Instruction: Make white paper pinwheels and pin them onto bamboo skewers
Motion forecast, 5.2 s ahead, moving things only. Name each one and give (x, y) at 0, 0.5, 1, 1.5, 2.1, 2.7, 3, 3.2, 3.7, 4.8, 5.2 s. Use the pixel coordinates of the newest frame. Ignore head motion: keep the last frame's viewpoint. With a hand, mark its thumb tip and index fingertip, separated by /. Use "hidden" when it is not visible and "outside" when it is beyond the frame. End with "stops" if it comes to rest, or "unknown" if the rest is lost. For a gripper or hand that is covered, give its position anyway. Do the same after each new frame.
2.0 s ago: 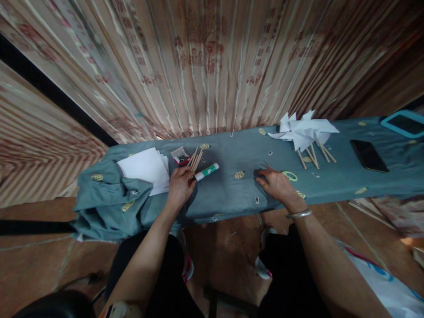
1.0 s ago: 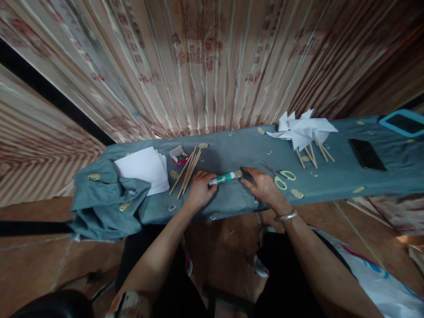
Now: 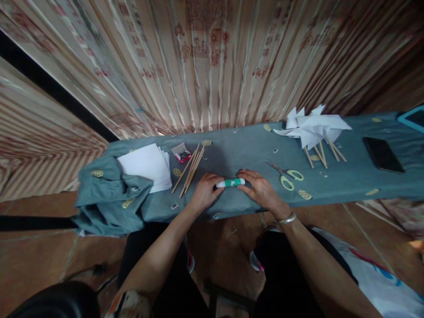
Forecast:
green and white glue stick: (231, 183) (231, 175) (237, 164) (238, 160) (238, 158) (237, 158) (227, 157) (220, 156) (212, 156) stops
bamboo skewer: hidden hidden hidden hidden (200, 160) (199, 172) (200, 171) (197, 169) (195, 173) (196, 179) (196, 179)
left hand: (222, 188)/(225, 182) (220, 183)/(222, 171) (196, 173)/(199, 168) (195, 174)/(197, 170) (196, 174)/(198, 173) (196, 176)/(199, 173) (195, 177)/(199, 173) (191, 177)/(196, 173) (191, 180)/(195, 177) (158, 172)/(162, 172) (157, 169)/(160, 171)
right hand: (238, 185)/(234, 177) (238, 178)/(235, 172) (243, 168)/(242, 164) (242, 165)/(243, 161) (242, 163)/(242, 160) (242, 164)/(243, 160) (229, 163)/(231, 161) (220, 164)/(224, 161) (210, 165)/(215, 162) (216, 168)/(218, 162) (214, 168)/(217, 162)

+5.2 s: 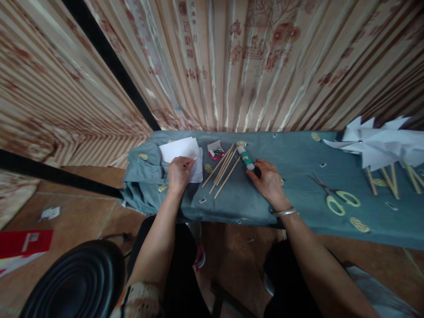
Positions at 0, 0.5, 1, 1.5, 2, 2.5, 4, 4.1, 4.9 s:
white square paper sheet: (180, 151) (208, 134) (280, 181) (282, 192) (277, 184) (276, 180) (267, 180) stops
left hand: (192, 160)/(194, 163) (202, 153)/(201, 151) (287, 207)/(285, 207) (292, 218)/(291, 216) (262, 197)/(263, 183) (263, 199)/(273, 185) (274, 217)/(273, 193) stops
right hand: (248, 169)/(251, 164) (256, 172)/(257, 166) (331, 165)/(312, 168) (309, 217)/(294, 204) (296, 193)/(291, 193) (285, 180)/(282, 181) (279, 176)/(279, 176) stops

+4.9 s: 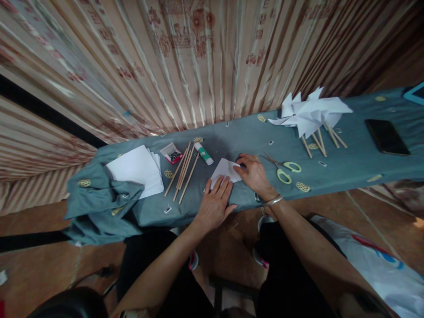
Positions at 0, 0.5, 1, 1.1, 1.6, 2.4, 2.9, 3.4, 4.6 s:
left hand: (237, 205)/(232, 184) (236, 205)/(232, 183) (235, 204)/(232, 183) (235, 204)/(232, 183) (234, 203)/(232, 182) (215, 218)/(217, 196) (214, 218)/(216, 197) (216, 218)/(217, 197) (218, 218)/(218, 197)
right hand: (235, 166)/(234, 164) (235, 165)/(234, 164) (232, 175)/(234, 162) (232, 176)/(234, 163) (232, 176)/(236, 162) (234, 175)/(241, 161) (254, 170)/(260, 158) (259, 170)/(258, 159) (249, 178)/(252, 177)

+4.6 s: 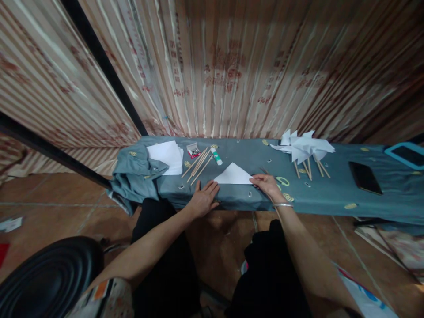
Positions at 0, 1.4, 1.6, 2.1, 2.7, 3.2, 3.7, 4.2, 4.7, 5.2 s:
white square paper sheet: (233, 176) (249, 184) (250, 186) (248, 186) (248, 180) (237, 183) (237, 183) (234, 184) stops
left hand: (217, 203)/(220, 188) (247, 182)/(245, 183) (247, 184)/(245, 187) (244, 184)/(243, 187) (254, 198)/(244, 168) (235, 175)/(234, 175) (235, 177)/(231, 173) (223, 190)/(234, 190) (226, 194)/(229, 192) (225, 185)/(225, 188)
right hand: (246, 178)/(250, 180) (264, 176)/(258, 179) (264, 171)/(255, 178) (255, 177)/(253, 179) (245, 174)/(244, 173) (249, 179)/(251, 168) (245, 195)/(236, 183) (245, 194)/(239, 187) (246, 192)/(242, 192) (245, 187)/(244, 191)

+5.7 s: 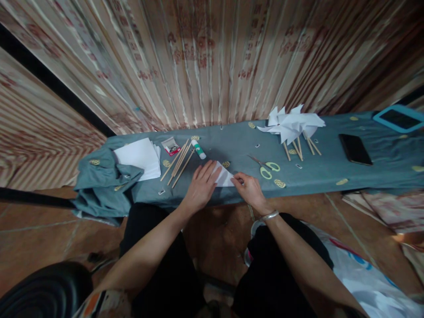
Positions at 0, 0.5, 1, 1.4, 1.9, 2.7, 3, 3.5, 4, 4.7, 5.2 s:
left hand: (215, 184)/(221, 169) (223, 201)/(225, 181) stops
right hand: (232, 179)/(232, 182) (232, 178)/(231, 180) (232, 176)/(232, 181) (232, 176)/(232, 180) (232, 176)/(233, 181) (233, 176)/(233, 180) (233, 176)/(233, 180) (233, 176)/(232, 180) (233, 176)/(233, 180) (227, 182)/(231, 172) (236, 182)/(238, 174)

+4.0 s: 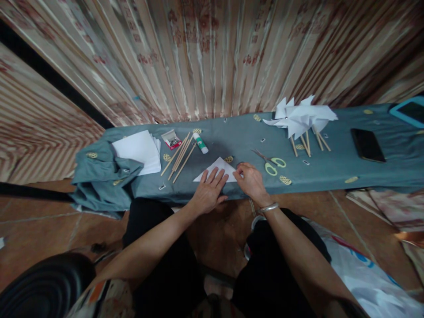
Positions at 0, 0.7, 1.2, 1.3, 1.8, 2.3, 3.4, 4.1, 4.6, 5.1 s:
white square paper sheet: (219, 170) (220, 170) (223, 172) (222, 172) (220, 173) (221, 172) (216, 157) (205, 144) (206, 147) (209, 150)
green-handled scissors: (270, 163) (270, 163) (270, 163) (270, 163) (270, 163) (270, 163) (270, 163) (258, 169) (241, 181) (240, 184)
right hand: (236, 171)/(236, 176) (230, 177)/(234, 168) (239, 178)/(241, 169) (243, 178)/(244, 169) (247, 179)/(246, 171) (238, 173)/(242, 164) (257, 160)/(254, 158) (260, 176)/(259, 170) (241, 188)/(231, 180) (239, 192)/(231, 183)

